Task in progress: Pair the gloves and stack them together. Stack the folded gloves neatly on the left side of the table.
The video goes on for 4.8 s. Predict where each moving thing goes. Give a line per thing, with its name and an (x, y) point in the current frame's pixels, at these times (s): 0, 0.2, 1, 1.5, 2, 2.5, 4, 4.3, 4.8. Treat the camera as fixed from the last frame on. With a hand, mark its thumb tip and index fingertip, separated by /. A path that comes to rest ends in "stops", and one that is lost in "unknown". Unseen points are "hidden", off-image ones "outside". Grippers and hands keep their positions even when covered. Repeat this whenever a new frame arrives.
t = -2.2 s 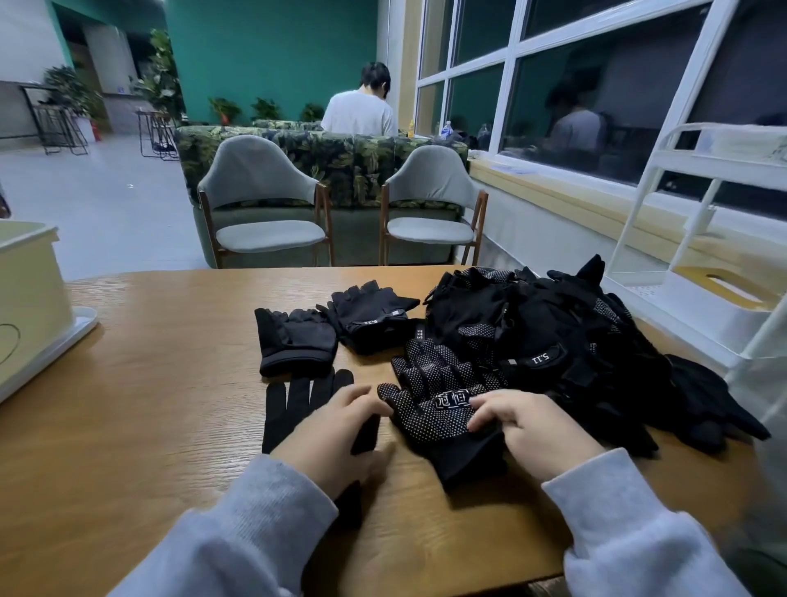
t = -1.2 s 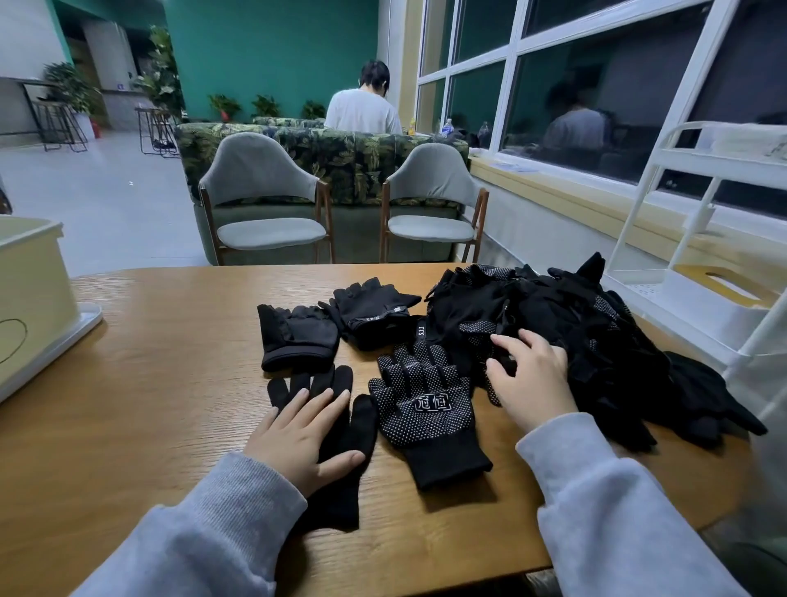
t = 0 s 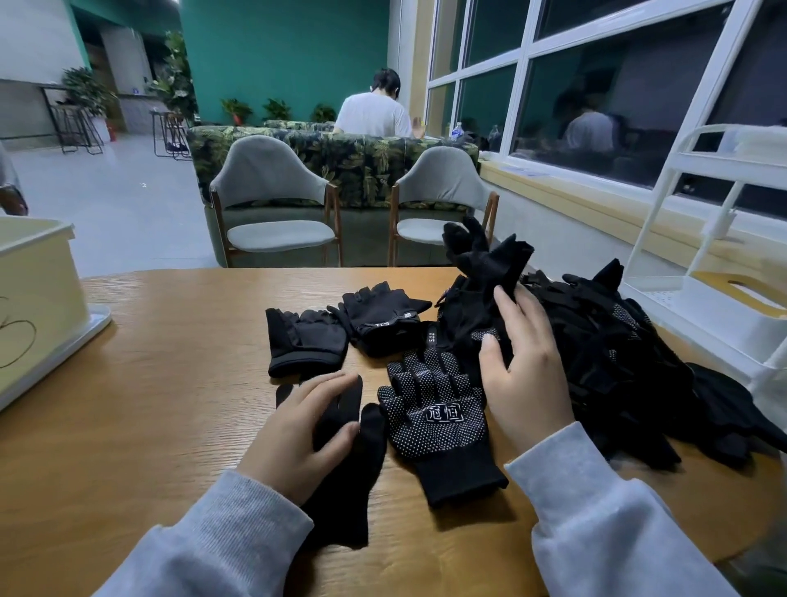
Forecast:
black fingerless 5.11 glove: (483, 273) (417, 283) (334, 345) (315, 356) (310, 319) (304, 327) (270, 329) (236, 317) (236, 316)
black fingerless glove with padded palm: (307, 342) (307, 342) (307, 342) hidden hidden hidden (259, 362) (240, 344) (262, 332)
left hand: (358, 424)/(365, 369) (360, 411)/(359, 343) (327, 385)/(299, 320) (300, 360)/(281, 327) (285, 322)/(272, 285) (289, 332)/(268, 297) (219, 350)/(238, 328) (217, 349)/(222, 309) (264, 345)/(263, 330)
right hand: (491, 331)/(496, 286) (432, 349)/(434, 298) (361, 389)/(332, 378) (343, 347)/(343, 317) (340, 318)/(317, 310) (323, 317)/(323, 307) (292, 355)/(295, 343) (300, 348)/(296, 342) (307, 344)/(300, 344)

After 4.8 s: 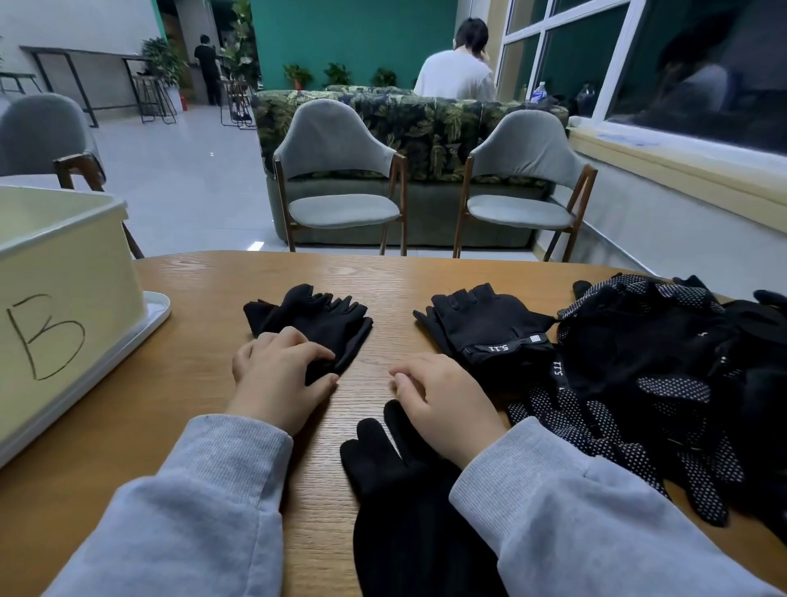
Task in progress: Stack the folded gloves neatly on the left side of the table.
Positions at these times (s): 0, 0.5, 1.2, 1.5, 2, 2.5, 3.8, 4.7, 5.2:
black fingerless 5.11 glove: (310, 325) (278, 324) (233, 327) (218, 324) stops
black fingerless glove with padded palm: (343, 353) (323, 351) (251, 372) (238, 370) (224, 378) (224, 378) (224, 378) (224, 378) hidden
left hand: (342, 364)/(340, 342) (319, 348)/(311, 313) (202, 367)/(225, 357) (211, 362)/(202, 339) (263, 374)/(230, 334) (370, 439)/(360, 415) outside/(469, 459) outside/(485, 473) (485, 537)/(492, 488)
right hand: (397, 370)/(385, 365) (395, 369)/(386, 364) (396, 366)/(386, 366) (398, 367)/(391, 372) (393, 371)/(399, 396) (449, 476)/(437, 412) (497, 553)/(481, 551) (605, 391)/(609, 364) (595, 388)/(622, 353)

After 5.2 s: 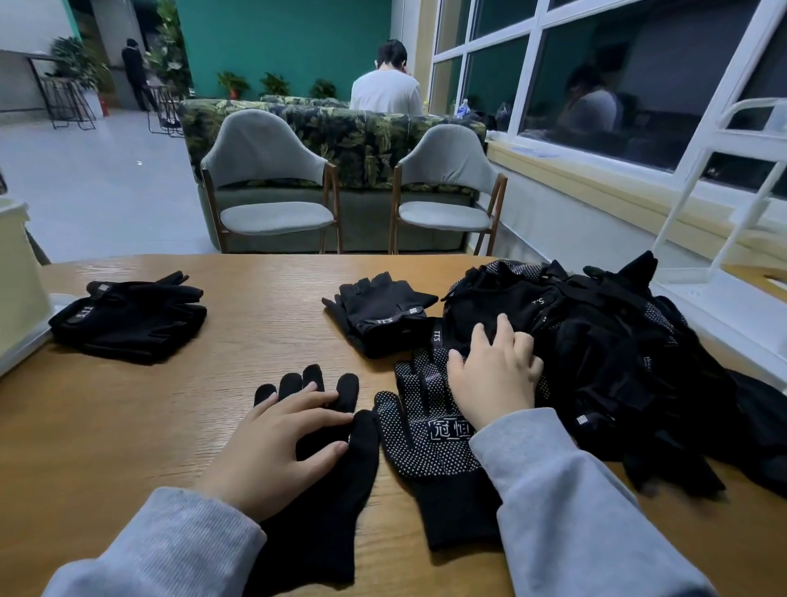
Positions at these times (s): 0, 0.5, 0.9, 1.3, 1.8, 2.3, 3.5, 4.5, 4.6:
black knit glove with white grip dots: (482, 308) (482, 308) (485, 305) (470, 290) (468, 292) (445, 269) (392, 335) (450, 441) (449, 442)
left hand: (344, 449)/(362, 421) (354, 426)/(369, 406) (381, 394)/(394, 377) (441, 311)/(434, 266) (459, 292)/(466, 259) (427, 267)/(430, 225) (364, 321)/(369, 266) (417, 492)/(435, 492) (421, 503)/(434, 498)
right hand: (454, 344)/(477, 317) (455, 342)/(476, 318) (459, 324)/(488, 292) (452, 327)/(458, 293) (461, 330)/(486, 291) (472, 342)/(497, 316) (430, 303)/(422, 306) (498, 467)/(479, 458) (498, 471)/(476, 466)

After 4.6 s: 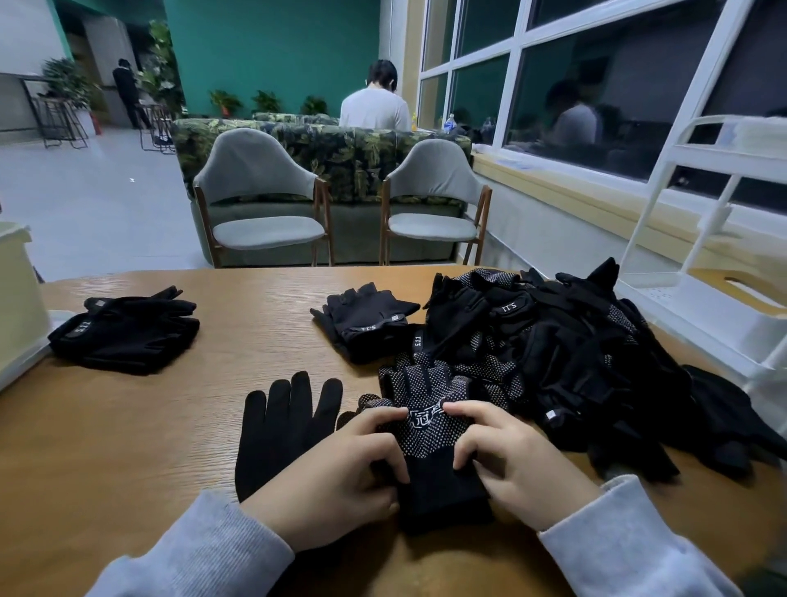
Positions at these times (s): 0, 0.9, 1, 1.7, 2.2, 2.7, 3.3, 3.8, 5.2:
black fingerless 5.11 glove: (455, 314) (455, 314) (447, 305) (433, 286) (383, 290) (357, 274) (366, 302) (363, 296) (354, 296)
black knit glove with white grip dots: hidden hidden hidden hidden hidden hidden (455, 293) (459, 290) (409, 338)
left hand: (399, 493)/(410, 487) (413, 491)/(413, 422) (408, 484)/(413, 420) (403, 467)/(409, 422) (371, 370)/(376, 327) (345, 305)/(347, 243) (340, 311)/(331, 291) (370, 334)/(377, 308) (374, 387)/(360, 312)
right hand: (472, 463)/(450, 459) (459, 334)/(456, 310) (465, 331)/(466, 309) (455, 297)/(464, 253) (425, 289)/(430, 229) (389, 303)/(399, 241) (376, 336)/(378, 299) (427, 318)/(430, 288) (376, 355)/(358, 314)

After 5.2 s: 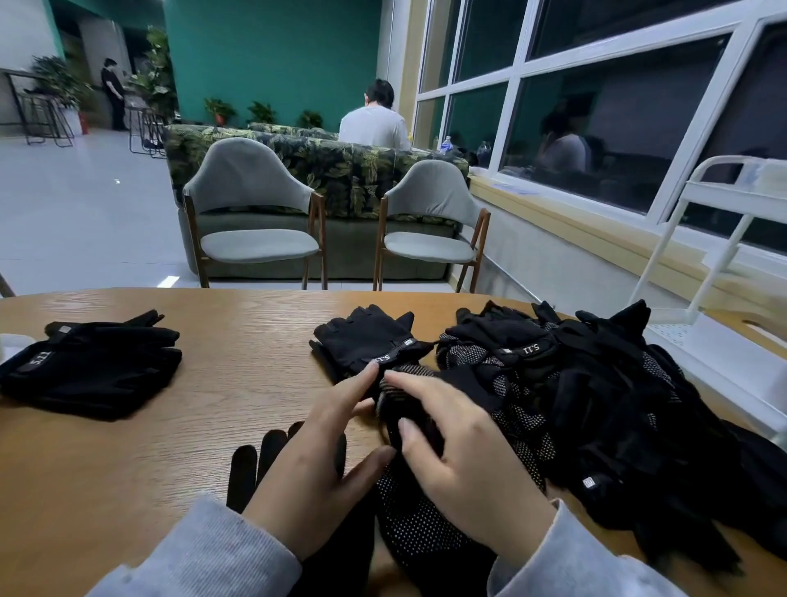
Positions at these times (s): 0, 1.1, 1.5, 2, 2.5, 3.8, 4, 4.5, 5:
black knit glove with white grip dots: (437, 396) (412, 425) (405, 424) (376, 402) (322, 382) (427, 506) stops
black fingerless glove with padded palm: hidden hidden hidden hidden hidden (505, 335) (505, 335) (505, 335) (501, 315)
left hand: (394, 456)/(381, 364) (398, 425)/(406, 416) (361, 422)/(375, 405) (330, 390)/(356, 390) (277, 418)/(289, 394) (415, 567)/(438, 512) (399, 559)/(414, 468) (354, 501)/(382, 441) (376, 531)/(387, 447)
right hand: (400, 419)/(377, 365) (421, 426)/(411, 399) (440, 414)/(437, 395) (395, 400)/(384, 376) (348, 404)/(338, 400) (519, 417)/(495, 389) (511, 386)/(500, 354) (488, 365)/(497, 353) (504, 337)/(521, 295)

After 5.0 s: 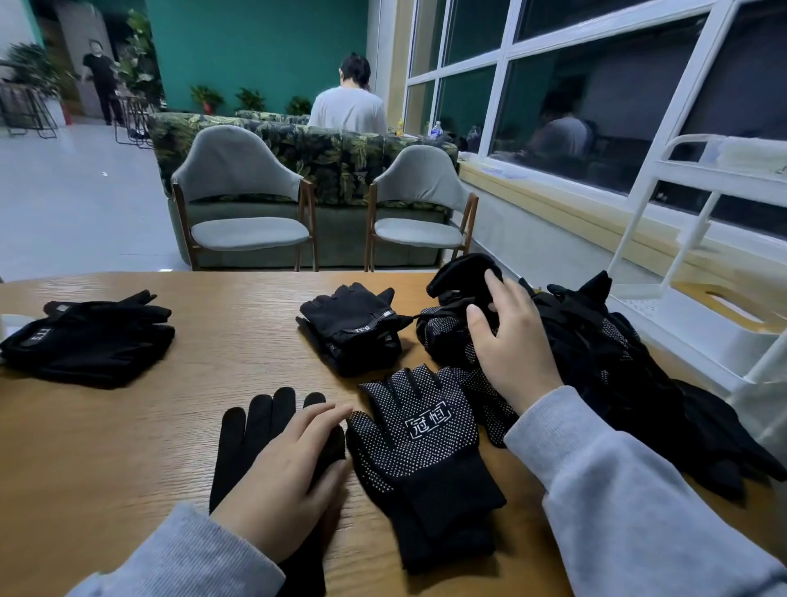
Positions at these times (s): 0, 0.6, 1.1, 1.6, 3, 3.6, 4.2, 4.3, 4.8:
black fingerless 5.11 glove: (353, 319) (353, 319) (353, 319) (353, 319) (353, 319) (333, 315) (317, 298) (310, 282) (247, 319)
black fingerless glove with padded palm: (467, 283) (338, 319) (312, 358) (270, 343) (260, 347) (242, 345) (242, 345) (242, 345) hidden
left hand: (351, 467)/(362, 401) (333, 387)/(326, 303) (292, 376)/(305, 334) (275, 373)/(275, 367) (259, 378)/(270, 351) (252, 368)/(258, 339) (253, 368)/(258, 343) (254, 366)/(256, 346) (238, 361)/(225, 329)
right hand: (471, 303)/(487, 266) (354, 351)/(353, 291) (330, 381)/(306, 352) (287, 400)/(297, 335) (384, 329)/(360, 306) (357, 299)/(349, 279) (323, 302)/(338, 294) (316, 291)/(331, 283) (268, 347)/(267, 332)

